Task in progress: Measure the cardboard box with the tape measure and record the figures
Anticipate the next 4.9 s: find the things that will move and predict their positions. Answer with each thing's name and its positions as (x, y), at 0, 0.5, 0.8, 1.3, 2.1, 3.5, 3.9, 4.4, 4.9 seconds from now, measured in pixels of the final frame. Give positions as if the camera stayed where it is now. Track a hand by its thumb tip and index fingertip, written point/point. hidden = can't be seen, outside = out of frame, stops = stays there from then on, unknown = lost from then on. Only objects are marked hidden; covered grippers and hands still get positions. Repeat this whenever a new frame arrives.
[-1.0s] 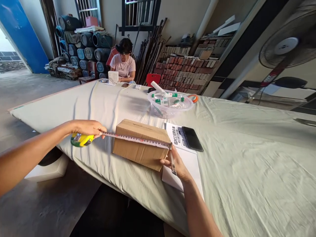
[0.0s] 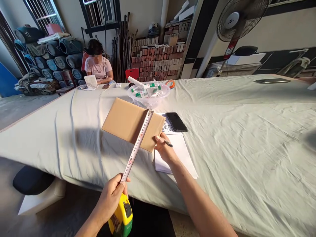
brown cardboard box: (132, 124) (120, 126) stops
yellow and green tape measure: (121, 216) (124, 211) (150, 170) (144, 165) stops
clear pen with black cap: (166, 142) (166, 146) (182, 141) (177, 143) stops
left hand: (126, 181)/(130, 184) (130, 177)/(133, 177) (154, 151)/(156, 147) (154, 148)/(152, 148) (154, 149)/(153, 148) (154, 149)/(156, 147) (154, 150)/(156, 147) (154, 149)/(151, 148) (154, 150)/(154, 148)
right hand: (155, 136)/(156, 136) (159, 134)/(158, 133) (169, 133)/(165, 135) (162, 136)/(163, 144) (162, 136)/(164, 144) (163, 136)/(163, 144) stops

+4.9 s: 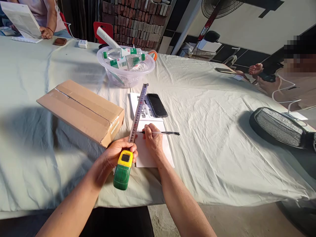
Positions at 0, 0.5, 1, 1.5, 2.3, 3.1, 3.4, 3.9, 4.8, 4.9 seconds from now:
brown cardboard box: (83, 112) (83, 112) (83, 112) (83, 116) (89, 126) (94, 127) (96, 132) (99, 127) (105, 117) (106, 115)
yellow and green tape measure: (123, 170) (121, 174) outside outside outside outside outside outside outside (85, 233)
clear pen with black cap: (161, 132) (168, 138) (124, 146) (118, 146) (130, 145) (144, 143) (151, 145) (150, 143) (150, 140) (152, 138)
left hand: (135, 145)/(135, 142) (136, 149)/(140, 145) (95, 211)/(94, 214) (68, 215)/(73, 210) outside/(78, 230) (53, 234)/(68, 224) (35, 211)/(46, 207) outside/(22, 157) (84, 186)/(91, 180) (96, 186)/(102, 181)
right hand: (146, 125)/(147, 134) (155, 119)/(152, 121) (108, 156)/(122, 129) (108, 148)/(117, 135) (121, 149)/(125, 135) (130, 141)/(136, 131) (135, 142)/(133, 128) unknown

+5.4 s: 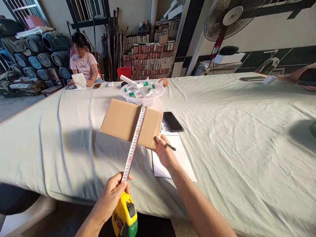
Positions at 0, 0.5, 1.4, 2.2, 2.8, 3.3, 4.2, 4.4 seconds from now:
brown cardboard box: (131, 124) (120, 130) (118, 128) stops
yellow and green tape measure: (125, 216) (122, 220) (144, 180) (142, 175) stops
clear pen with black cap: (168, 145) (146, 155) (175, 145) (173, 144) stops
left hand: (129, 179)/(132, 179) (127, 182)/(131, 182) (152, 158)/(151, 158) (151, 156)/(150, 159) (151, 156)/(151, 159) (151, 155)/(152, 158) stops
right hand: (157, 136)/(158, 141) (137, 151)/(144, 144) (158, 138)/(161, 148) stops

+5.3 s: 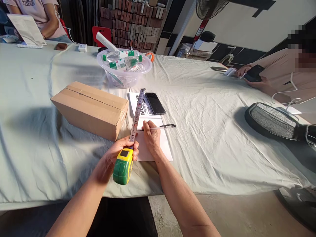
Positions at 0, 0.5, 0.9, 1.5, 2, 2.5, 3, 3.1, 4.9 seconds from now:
brown cardboard box: (91, 110) (91, 110) (91, 110) (91, 110) (94, 111) (87, 121) (86, 126) (87, 125) (102, 131)
yellow and green tape measure: (123, 166) (123, 167) (123, 166) (112, 197) (71, 227) outside outside outside outside
clear pen with black cap: (159, 127) (158, 127) (158, 127) (156, 137) (121, 137) (128, 137) (128, 139) (127, 139) (140, 143)
left hand: (135, 142)/(138, 139) (135, 142)/(140, 138) (136, 142)/(140, 138) (129, 163)/(134, 161) (86, 200)/(88, 197) (78, 210)/(85, 203) (74, 229)/(86, 220) (76, 227)/(88, 217) (6, 139)/(24, 141)
right hand: (145, 121)/(147, 130) (144, 121)/(147, 130) (144, 121)/(147, 131) (147, 118)/(144, 119) (109, 140)/(120, 123) (118, 143)/(126, 128) (117, 143)/(126, 130) (117, 143)/(125, 130) (126, 140)/(131, 126)

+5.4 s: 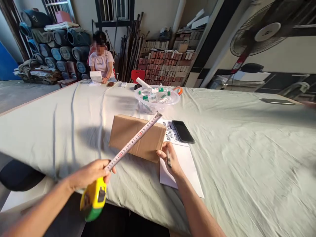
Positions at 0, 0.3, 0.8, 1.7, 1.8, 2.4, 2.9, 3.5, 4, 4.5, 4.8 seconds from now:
brown cardboard box: (137, 138) (141, 132) (142, 128) (124, 131) stops
yellow and green tape measure: (94, 199) (120, 215) (129, 220) (158, 187) (157, 188) (150, 186) stops
clear pen with black cap: (168, 157) (172, 154) (178, 154) (189, 155) (188, 155) (184, 160) (183, 160) stops
left hand: (113, 172)/(115, 174) (131, 185)/(134, 185) (135, 184)/(137, 184) (159, 166)/(161, 161) stops
right hand: (158, 150)/(164, 149) (164, 146)/(167, 148) (168, 144)/(168, 148) (174, 143)/(169, 148) (171, 144)/(169, 150) (167, 151)/(168, 159) stops

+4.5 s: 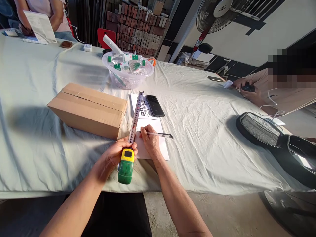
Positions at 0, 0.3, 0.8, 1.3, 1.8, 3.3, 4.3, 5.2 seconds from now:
yellow and green tape measure: (126, 166) (126, 166) (126, 166) (126, 167) (126, 167) (127, 180) hidden hidden
clear pen with black cap: (156, 134) (155, 134) (156, 134) (158, 135) (157, 134) (171, 139) (168, 138) (129, 137)
left hand: (134, 145)/(135, 141) (134, 145)/(135, 140) (135, 146)/(136, 140) (134, 146)/(136, 141) (134, 146)/(135, 143) (137, 156)/(141, 149) unknown
right hand: (142, 127)/(144, 134) (142, 128)/(144, 135) (142, 128)/(144, 135) (144, 128)/(145, 135) (143, 128)/(145, 135) (166, 122)/(160, 123) (164, 123)/(158, 128) (119, 141)/(126, 124)

